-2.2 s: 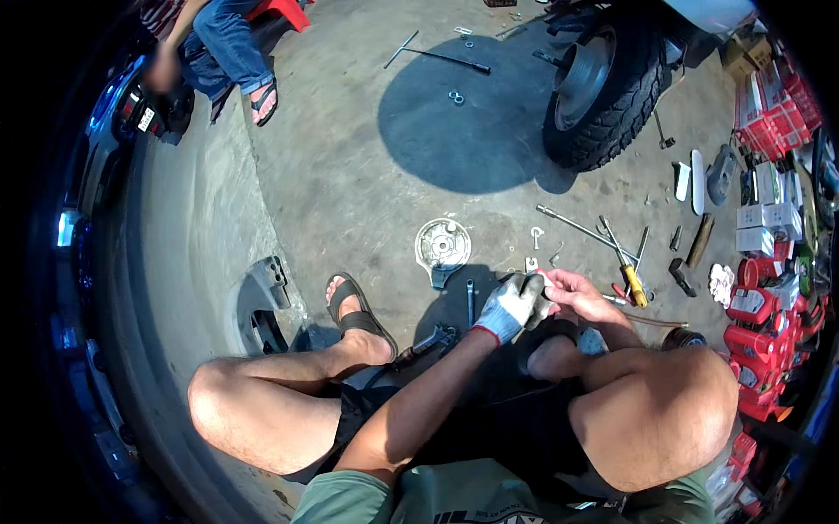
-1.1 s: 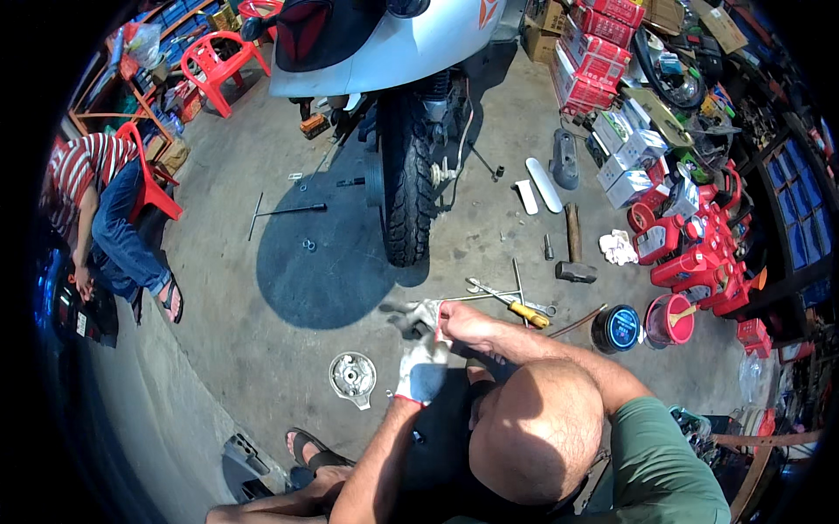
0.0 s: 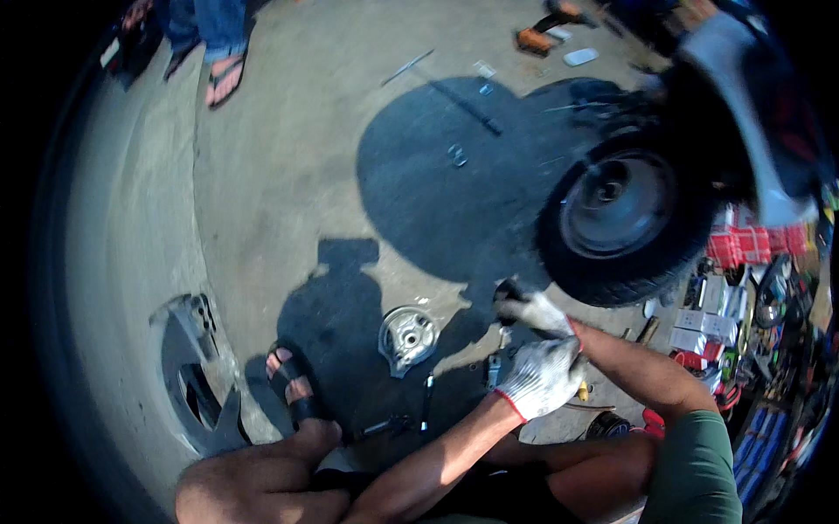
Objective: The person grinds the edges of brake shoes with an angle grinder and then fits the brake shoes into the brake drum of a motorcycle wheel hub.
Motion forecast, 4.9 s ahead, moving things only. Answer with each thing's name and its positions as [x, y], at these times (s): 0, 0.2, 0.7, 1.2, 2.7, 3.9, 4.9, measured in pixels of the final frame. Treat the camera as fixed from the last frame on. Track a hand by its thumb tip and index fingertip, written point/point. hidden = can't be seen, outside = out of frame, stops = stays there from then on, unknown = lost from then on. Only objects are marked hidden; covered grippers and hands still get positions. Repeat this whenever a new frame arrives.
left hand: [578, 358]/[568, 354] [563, 341]/[551, 338] [493, 439]/[509, 437] unknown
right hand: [496, 311]/[493, 301] [486, 278]/[475, 277] [539, 335]/[465, 345] outside outside outside unknown

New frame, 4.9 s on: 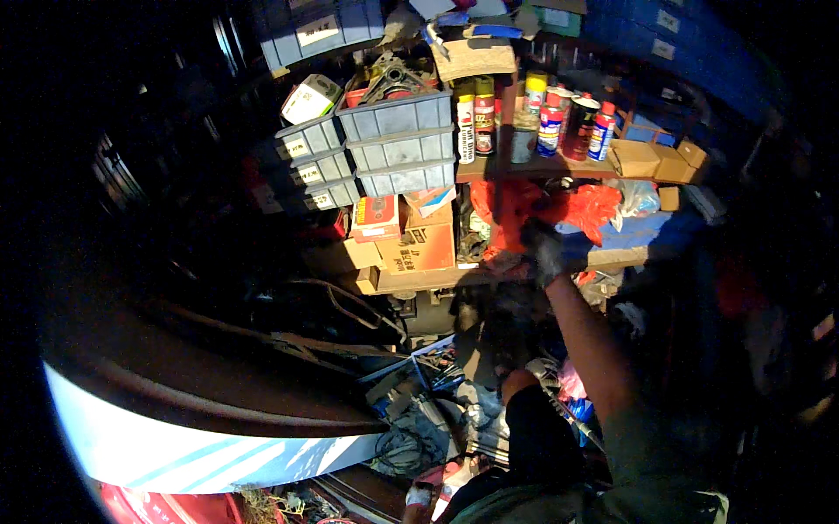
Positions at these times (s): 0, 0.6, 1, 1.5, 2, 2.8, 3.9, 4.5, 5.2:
small white box: hidden hidden hidden hidden hidden [528, 206] outside outside outside
red plastic bag: [537, 212] [547, 234] [546, 239] [539, 227] [542, 235] [507, 225] hidden hidden hidden
left hand: [436, 479]/[430, 480] [436, 464]/[441, 467] [441, 455]/[445, 458] [444, 463]/[448, 464] [456, 490]/[461, 491] [460, 470]/[465, 472] outside outside outside
right hand: [529, 228]/[527, 220] [522, 216]/[524, 212] [524, 219]/[526, 215] [535, 205]/[536, 200] [530, 233]/[532, 229] [556, 199]/[548, 181] [463, 522]/[464, 519] outside outside

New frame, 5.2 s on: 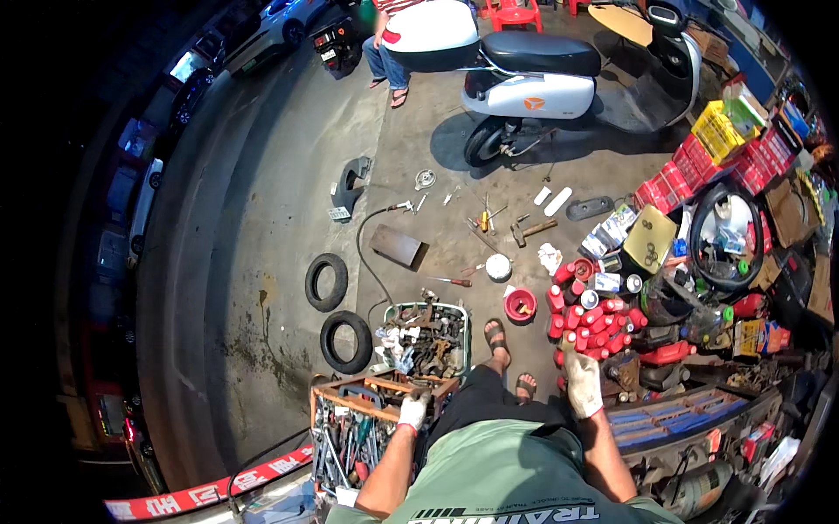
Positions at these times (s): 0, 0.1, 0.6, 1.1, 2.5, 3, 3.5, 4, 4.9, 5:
left hand: [428, 391]/[430, 390] [420, 346]/[420, 346] [391, 280]/[394, 285] [329, 197]/[333, 200] [432, 30]/[432, 33] [492, 11]/[489, 14] outside outside outside outside
right hand: [569, 350]/[566, 373] [583, 302]/[581, 327] [537, 278]/[548, 283] [471, 160]/[477, 166] [439, 104]/[439, 109] [501, 59]/[504, 64] [570, 35]/[569, 40] outside/[615, 0] outside outside

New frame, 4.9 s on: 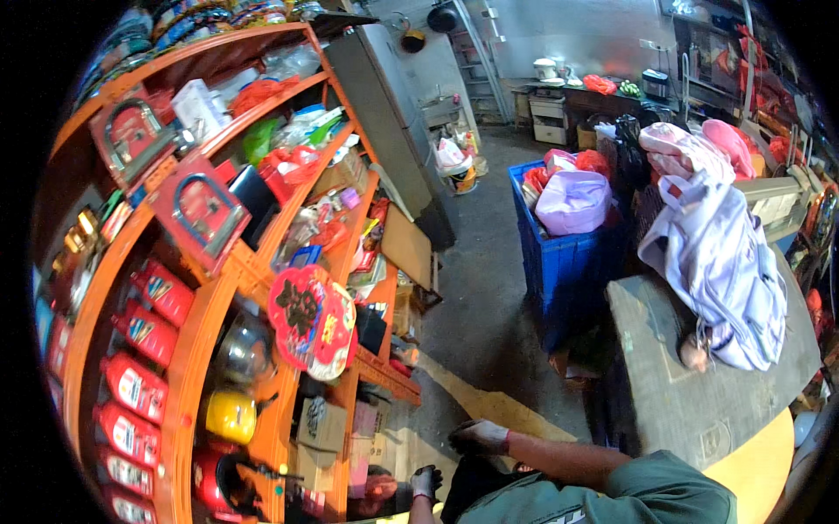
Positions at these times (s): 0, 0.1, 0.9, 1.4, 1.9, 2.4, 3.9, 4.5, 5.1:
green angle grinder with black cord: hidden hidden hidden hidden hidden [560, 258] [581, 230] [588, 274] [530, 351]
blue plastic crate filled with bags: [566, 216] [566, 216] [566, 216] [560, 211] [560, 199] [526, 212] [515, 223] [517, 170] [552, 174]
left hand: [430, 463]/[435, 462] [429, 442]/[433, 442] [513, 232]/[515, 236] [522, 230]/[517, 226] [513, 223]/[511, 217] [456, 233]/[459, 230] [446, 249]/[449, 246] [475, 228]/[478, 221] [526, 222]/[533, 221]
right hand: [455, 434]/[451, 438] [477, 399]/[472, 404] [582, 393]/[580, 400] [562, 362]/[564, 362] [569, 357]/[565, 359] [580, 316]/[574, 318] [573, 244]/[587, 240] [573, 284]/[605, 293] [504, 357]/[539, 372]

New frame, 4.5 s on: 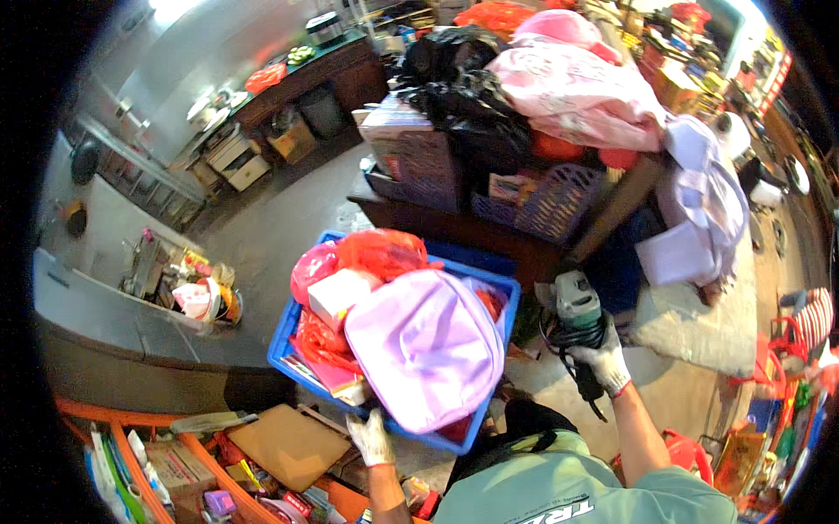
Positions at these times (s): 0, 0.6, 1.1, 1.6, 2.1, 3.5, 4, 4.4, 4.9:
green angle grinder with black cord: [579, 325] [613, 429] [696, 454] [742, 429] [785, 389] [817, 263] [823, 242] [825, 224] [817, 204]
blue plastic crate filled with bags: [393, 338] [489, 298] [615, 341] hidden hidden hidden hidden hidden hidden
left hand: [377, 410]/[359, 395] [394, 326]/[391, 313] [612, 432]/[614, 422] [714, 432]/[718, 419] [767, 389]/[764, 391] [806, 244]/[803, 243] [812, 244]/[812, 244] [818, 229]/[817, 232] [812, 196]/[810, 195]
right hand: [570, 347]/[591, 313] [600, 454]/[618, 419] [681, 474]/[691, 446] [746, 446]/[747, 432] [787, 395]/[787, 389] [822, 263]/[819, 263] [827, 241]/[825, 240] [826, 225]/[824, 225] [816, 209]/[814, 208]

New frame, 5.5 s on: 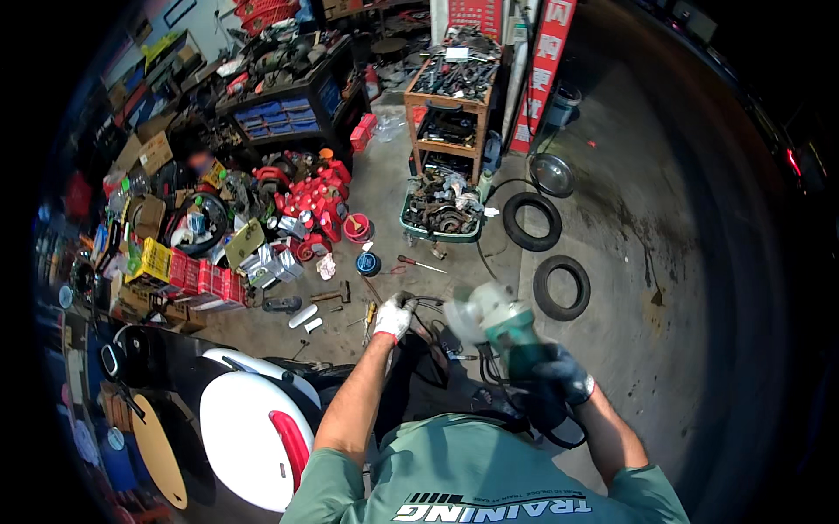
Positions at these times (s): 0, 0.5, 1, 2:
green angle grinder with black cord: [514, 341] [482, 178] [397, 159] [400, 168]
left hand: [415, 302]/[413, 300] [415, 248]/[422, 238] [394, 164]/[409, 167] [397, 162]/[400, 168]
right hand: [535, 373]/[512, 342] [463, 154]/[457, 163] [400, 167]/[405, 155] [435, 167]/[431, 184]

